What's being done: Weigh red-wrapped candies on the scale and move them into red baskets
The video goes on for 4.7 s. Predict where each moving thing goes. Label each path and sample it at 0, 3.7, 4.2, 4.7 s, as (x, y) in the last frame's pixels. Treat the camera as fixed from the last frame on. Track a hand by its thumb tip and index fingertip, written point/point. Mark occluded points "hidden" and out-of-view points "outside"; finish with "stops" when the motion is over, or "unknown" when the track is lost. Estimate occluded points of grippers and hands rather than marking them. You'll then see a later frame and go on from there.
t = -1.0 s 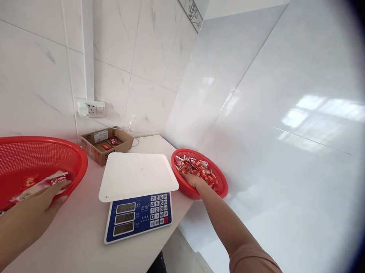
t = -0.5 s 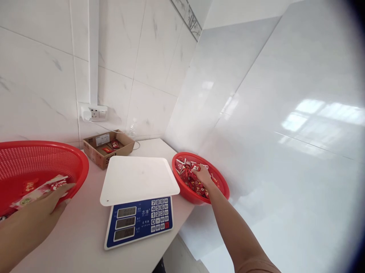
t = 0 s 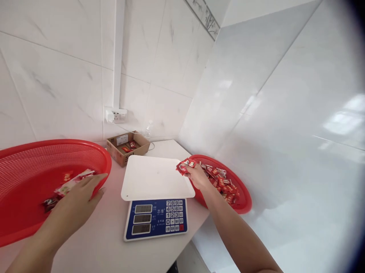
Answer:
red and white candy: (186, 165) (162, 172) stops
red and gold snack packet: hidden (231, 184) (192, 174) (160, 187)
right hand: (181, 164)/(182, 165) (229, 185)/(231, 172) (191, 175)/(187, 168) (160, 193)/(158, 184)

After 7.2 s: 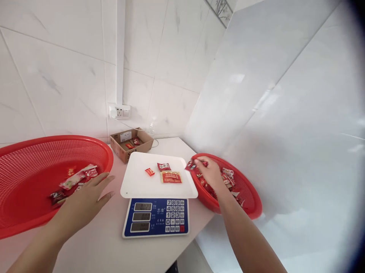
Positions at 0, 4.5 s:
dark red candy with black and white label: (192, 165) (157, 183)
right hand: (197, 160)/(195, 162) (222, 168)/(219, 165)

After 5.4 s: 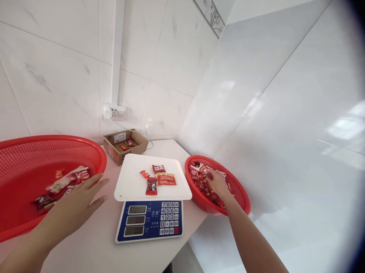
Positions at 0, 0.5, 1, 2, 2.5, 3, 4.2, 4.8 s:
long dark red packet: (209, 175) (169, 181) (161, 185) (165, 189) stops
right hand: (207, 178)/(203, 171) (172, 184)/(168, 174) (165, 189)/(160, 182) (201, 177)/(203, 174) (210, 168)/(214, 170) (204, 178)/(204, 176) (193, 178)/(193, 171) (182, 250)/(177, 249)

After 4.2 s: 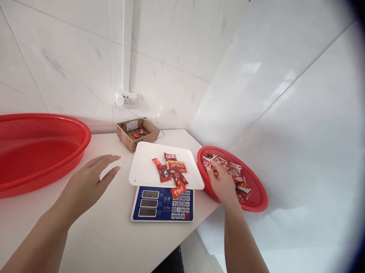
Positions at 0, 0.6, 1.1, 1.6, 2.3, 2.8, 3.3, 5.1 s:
bright red candy with gold lettering: (179, 191) hidden hidden outside (175, 215) (186, 177) stops
red plastic mesh basket: (35, 152) (35, 152) (35, 152) (35, 152) (35, 152) (35, 152) (12, 153) (38, 183)
left hand: (116, 167)/(118, 158) (132, 172)/(134, 165) (141, 184)/(144, 174) (136, 182)/(141, 171) (132, 179)/(136, 169) (111, 163)/(112, 154) (72, 174)/(68, 159) unknown
right hand: (208, 168)/(207, 161) (193, 233)/(187, 231) unknown

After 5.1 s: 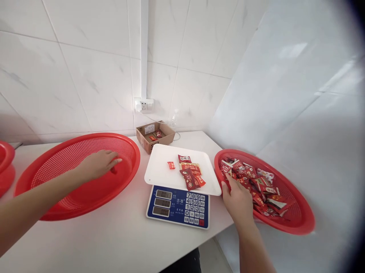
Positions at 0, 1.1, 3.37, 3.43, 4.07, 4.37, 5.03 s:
small orange-red candy: (171, 165) (162, 172) hidden hidden (108, 160) stops
red and white candy: (184, 159) (184, 159) (184, 158) (183, 158) (166, 161) (148, 162) (105, 170)
red and gold snack packet: (192, 168) (192, 168) (192, 168) (192, 168) (187, 169) (184, 170) (172, 175)
long dark red packet: (190, 180) (175, 173) hidden hidden (97, 165) stops
bright red candy with gold lettering: (200, 181) (200, 181) (120, 157) (116, 159) (119, 167) stops
right hand: (223, 182)/(223, 175) (171, 172)/(168, 171) (189, 159)/(184, 155) (188, 158)/(184, 155) (167, 166)/(164, 158) (180, 166)/(176, 157) (179, 167)/(174, 160)

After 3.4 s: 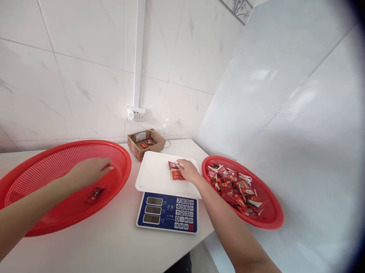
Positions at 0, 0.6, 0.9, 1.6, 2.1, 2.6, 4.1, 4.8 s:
red and white candy: (174, 165) (158, 167) (141, 168) (97, 178) stops
red and gold snack packet: (177, 174) (175, 175) (175, 175) (164, 180) (127, 180) (84, 180) stops
bright red candy with gold lettering: (108, 167) (111, 174) stops
red packet with circle pattern: hidden hidden hidden hidden hidden (225, 192) (171, 176) (171, 176)
left hand: (114, 166)/(107, 172) (157, 170)/(157, 167) (140, 167)/(140, 171) (157, 180)/(157, 167) unknown
right hand: (179, 165)/(174, 162) (159, 172)/(156, 165) (171, 173)/(167, 164) (170, 173)/(166, 167) (210, 180)/(206, 172) (228, 190)/(223, 182) unknown

